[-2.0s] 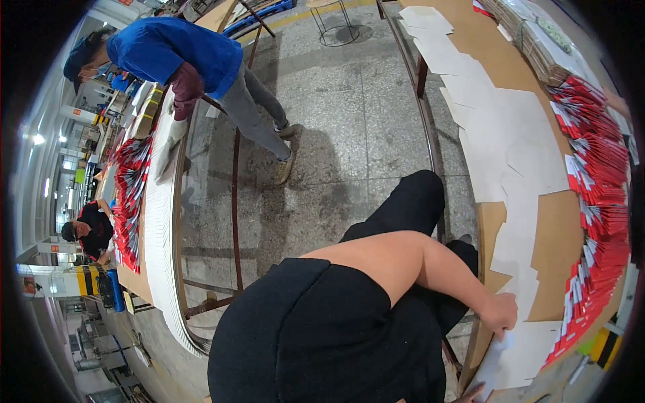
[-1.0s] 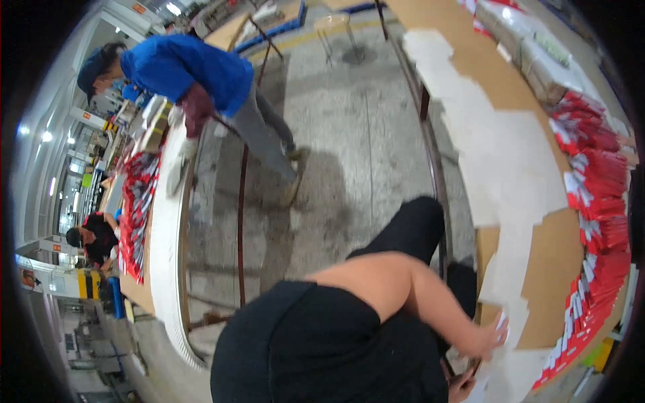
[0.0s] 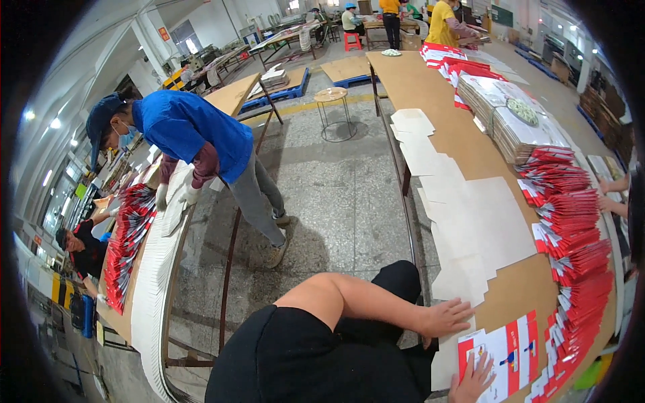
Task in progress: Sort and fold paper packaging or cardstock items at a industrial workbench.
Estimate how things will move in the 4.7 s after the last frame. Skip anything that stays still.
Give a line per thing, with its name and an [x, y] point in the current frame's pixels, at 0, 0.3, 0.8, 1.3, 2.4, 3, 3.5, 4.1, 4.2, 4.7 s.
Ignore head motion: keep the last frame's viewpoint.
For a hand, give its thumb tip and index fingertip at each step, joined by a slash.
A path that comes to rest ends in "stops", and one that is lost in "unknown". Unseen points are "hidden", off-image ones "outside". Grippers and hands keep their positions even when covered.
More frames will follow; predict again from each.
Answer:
red and white printed carton blank: [492, 353] [503, 370] [497, 377] [494, 362] [490, 375] [490, 376] [490, 377] [483, 390] outside [530, 380]
left hand: [429, 344]/[461, 325] [452, 340]/[458, 342] [449, 339]/[470, 334] [453, 302]/[456, 295] [458, 348]/[478, 346] [459, 350]/[480, 346] [467, 346]/[489, 342] [477, 328]/[495, 319] stops
right hand: [454, 374]/[473, 354] [468, 389]/[490, 375] [459, 385]/[476, 371] [455, 380]/[474, 363] [451, 377]/[456, 361] [451, 376]/[466, 362] [450, 373]/[466, 360] outside outside outside/[546, 402]

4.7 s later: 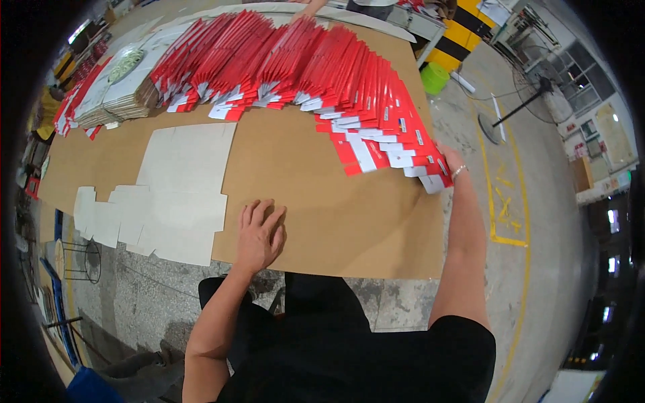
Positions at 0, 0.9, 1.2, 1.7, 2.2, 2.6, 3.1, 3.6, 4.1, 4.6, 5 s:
red and white printed carton blank: [175, 196] [175, 196] [176, 188] [142, 123] [319, 233] [334, 216] [307, 212] [313, 216] [314, 223] [308, 200] [307, 223]
left hand: [279, 229]/[282, 209] [231, 255]/[202, 240] [194, 256]/[192, 249] [196, 248]/[190, 244] [331, 269]/[341, 234] [344, 283]/[361, 244] [355, 247]/[355, 234] [343, 250]/[351, 231] [352, 274]/[356, 247] [307, 270]/[291, 248] [257, 261]/[257, 242]
right hand: [435, 144]/[431, 142] [239, 244]/[213, 227] [223, 227]/[195, 226] [195, 132]/[171, 103] [400, 286]/[389, 264] [416, 269]/[410, 251] [378, 251]/[383, 229] [368, 248]/[365, 245] [374, 256]/[377, 243] [321, 243]/[316, 216] [324, 259]/[310, 236]

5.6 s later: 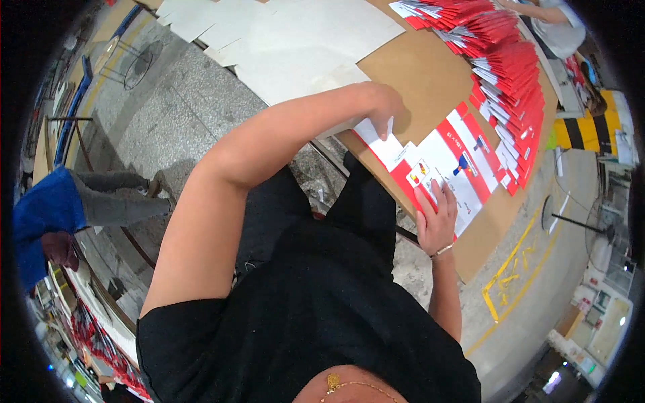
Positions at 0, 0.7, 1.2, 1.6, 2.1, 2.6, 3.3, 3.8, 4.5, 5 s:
red and white printed carton blank: [438, 166] [443, 167] [443, 174] [444, 176] [442, 177] [441, 176] [437, 153] [475, 255] [511, 167] hidden
left hand: [379, 141]/[386, 129] [359, 95]/[337, 66] [382, 165]/[409, 151] [385, 169]/[406, 148] [392, 163]/[414, 146] [399, 154]/[412, 129] [415, 125]/[415, 93] [402, 135]/[414, 116] [353, 123]/[364, 102] [259, 90]/[284, 89]
right hand: [420, 213]/[422, 193] [411, 211]/[423, 184] [406, 207]/[400, 186] [404, 205]/[400, 185] [402, 203]/[405, 178] [399, 203]/[401, 179] [439, 218]/[441, 199] [492, 296]/[505, 281] [515, 184]/[526, 179] [321, 104]/[299, 75]

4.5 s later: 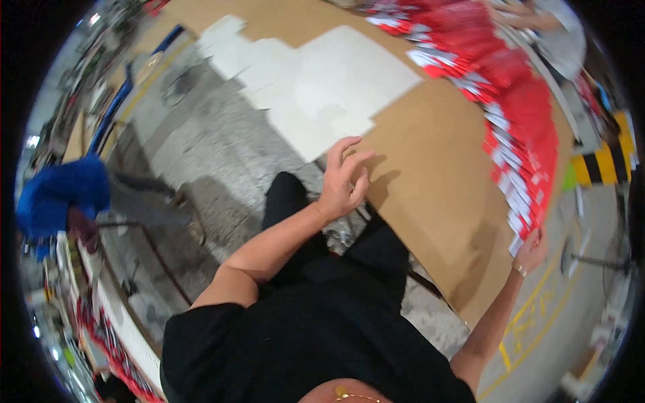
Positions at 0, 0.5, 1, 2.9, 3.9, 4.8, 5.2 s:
red and white printed carton blank: [328, 86] [313, 87] [314, 43] [441, 234] [434, 215] [442, 214] [441, 215]
left hand: [360, 172]/[368, 153] [278, 137]/[301, 136] [306, 132]/[311, 126] [406, 264]/[438, 249] [355, 209]/[381, 183] [340, 192]/[370, 184] [361, 142]/[337, 112]
right hand: [523, 224]/[535, 218] [334, 152]/[313, 125] [374, 62]/[344, 41] [418, 283]/[415, 286] [401, 239]/[408, 213] [413, 243]/[423, 216] [410, 247]/[420, 221]

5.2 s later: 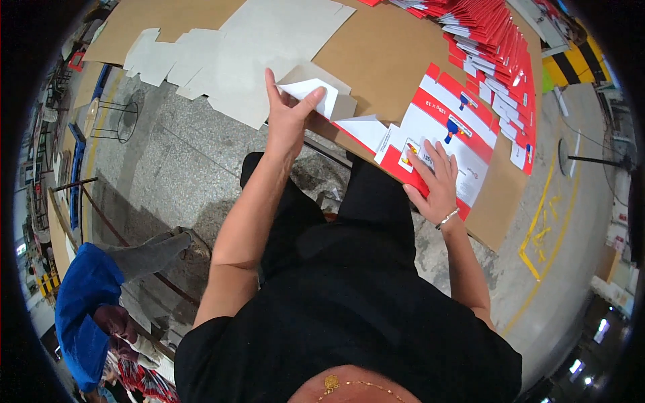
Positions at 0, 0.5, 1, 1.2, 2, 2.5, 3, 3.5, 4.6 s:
red and white printed carton blank: [431, 141] [436, 143] [437, 144] [438, 143] [435, 144] [433, 154] [503, 163] [513, 112] hidden
red and white printed carton blank: [257, 55] [257, 55] [257, 55] [257, 55] [257, 55] [257, 55] [257, 55] [257, 55] [345, 50]
left hand: [320, 90]/[286, 69] [360, 151]/[388, 129] [370, 149]/[386, 125] [372, 151]/[389, 128] [391, 120]/[390, 92] [382, 121]/[385, 93] [374, 124]/[383, 104] [378, 126]/[390, 107] [271, 147]/[242, 121]
right hand: [407, 185]/[410, 154] [406, 182]/[393, 164] [403, 183]/[393, 164] [402, 183]/[396, 161] [402, 182]/[393, 161] [476, 213]/[492, 192] [535, 197]/[539, 186] [532, 104]/[527, 102] [403, 105]/[384, 80]

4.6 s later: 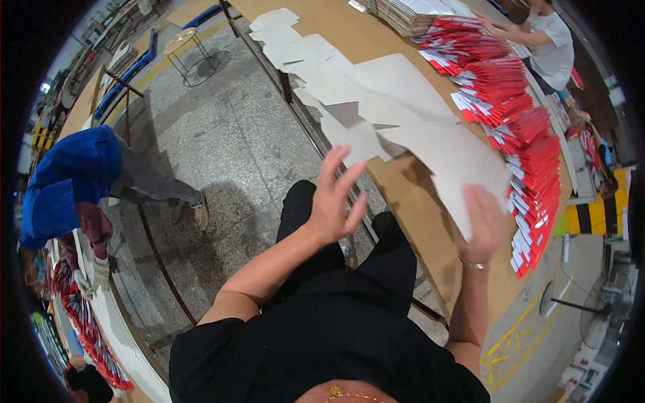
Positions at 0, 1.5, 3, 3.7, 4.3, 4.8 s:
red and white printed carton blank: [443, 151] [448, 253] [461, 238] [455, 246] stops
left hand: [361, 193]/[359, 160] [425, 283]/[448, 283] [412, 221]/[424, 204] [400, 175]/[393, 144] [410, 232]/[430, 217] [417, 228]/[439, 221]
right hand: [465, 214]/[465, 192] [434, 303]/[431, 306] [434, 270]/[443, 253] [426, 269]/[439, 247] [423, 267]/[421, 249] [422, 266]/[429, 246]

